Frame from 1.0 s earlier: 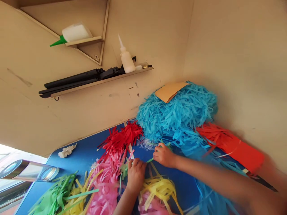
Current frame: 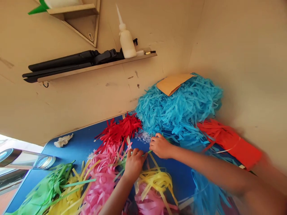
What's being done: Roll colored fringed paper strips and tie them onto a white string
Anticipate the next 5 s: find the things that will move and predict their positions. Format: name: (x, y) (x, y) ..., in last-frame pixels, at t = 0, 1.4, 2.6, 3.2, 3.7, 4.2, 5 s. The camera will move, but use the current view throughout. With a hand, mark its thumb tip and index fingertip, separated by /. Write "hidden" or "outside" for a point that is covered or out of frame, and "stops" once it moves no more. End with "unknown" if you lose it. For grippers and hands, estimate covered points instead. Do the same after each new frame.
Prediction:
green fringed paper strip: (147, 153) (153, 202) (147, 181) (154, 210) (148, 187) (150, 199) (144, 187)
left hand: (143, 157)/(149, 155) (141, 186)/(145, 184) (145, 180)/(146, 175) (147, 183)/(151, 186) (154, 182)/(154, 184) (147, 186)/(147, 187) (137, 178)/(140, 178)
right hand: (153, 149)/(153, 150) (147, 187)/(149, 177) (154, 181)/(139, 170) (151, 181)/(149, 182) (155, 173)/(156, 175) (149, 173)/(151, 176) (143, 171)/(143, 171)

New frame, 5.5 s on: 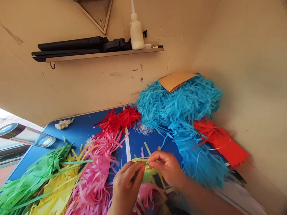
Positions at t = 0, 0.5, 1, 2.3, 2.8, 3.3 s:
green fringed paper strip: (147, 171) (146, 174) (146, 175) hidden hidden outside
white string: (217, 148) (217, 148) (217, 148) (206, 146) (226, 168) outside
left hand: (142, 167)/(145, 166) (149, 171)/(147, 169) (150, 172)/(149, 175) unknown
right hand: (148, 163)/(149, 165) (151, 167)/(150, 165) (153, 168)/(154, 173) (229, 139)/(230, 149) (223, 184)/(215, 184) outside/(268, 214)

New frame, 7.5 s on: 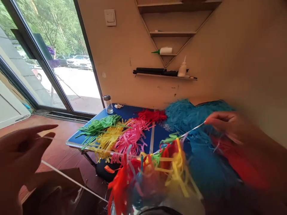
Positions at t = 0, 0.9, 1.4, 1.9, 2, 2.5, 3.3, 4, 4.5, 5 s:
green fringed paper strip: (167, 143) (178, 153) (184, 158) (195, 153) (195, 152) hidden hidden hidden hidden hidden
multicolored paper tassel bundle: (150, 173) (150, 190) (175, 177) (181, 167) (179, 165) (183, 150) (180, 182) (190, 187) (167, 165) (148, 148)
white string: (191, 131) (208, 174) (196, 165) (176, 146) (176, 145) (194, 140) (189, 164) (189, 161) (209, 170) (164, 162)

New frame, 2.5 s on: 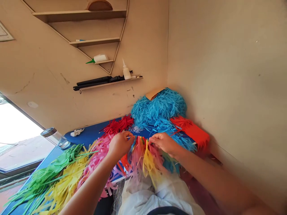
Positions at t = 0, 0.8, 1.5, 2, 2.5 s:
multicolored paper tassel bundle: (141, 155) (139, 195) (147, 195) (122, 188) (97, 181)
white string: (148, 140) (146, 168) (144, 166) (170, 157) (123, 183)
left hand: (133, 138)/(133, 141) (151, 182)/(148, 157) (148, 170)/(151, 177) unknown
right hand: (147, 139)/(150, 146) (145, 168)/(149, 174) (142, 165)/(146, 168) (241, 143)/(246, 153) (175, 182)/(159, 169)

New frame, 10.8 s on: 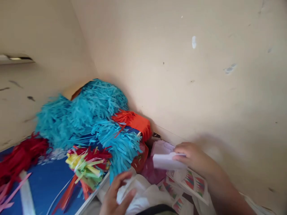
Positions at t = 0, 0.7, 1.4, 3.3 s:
white packaging card: (170, 162) outside outside hidden
left hand: (138, 190)/(131, 170) outside outside unknown
right hand: (171, 156)/(174, 160) outside unknown

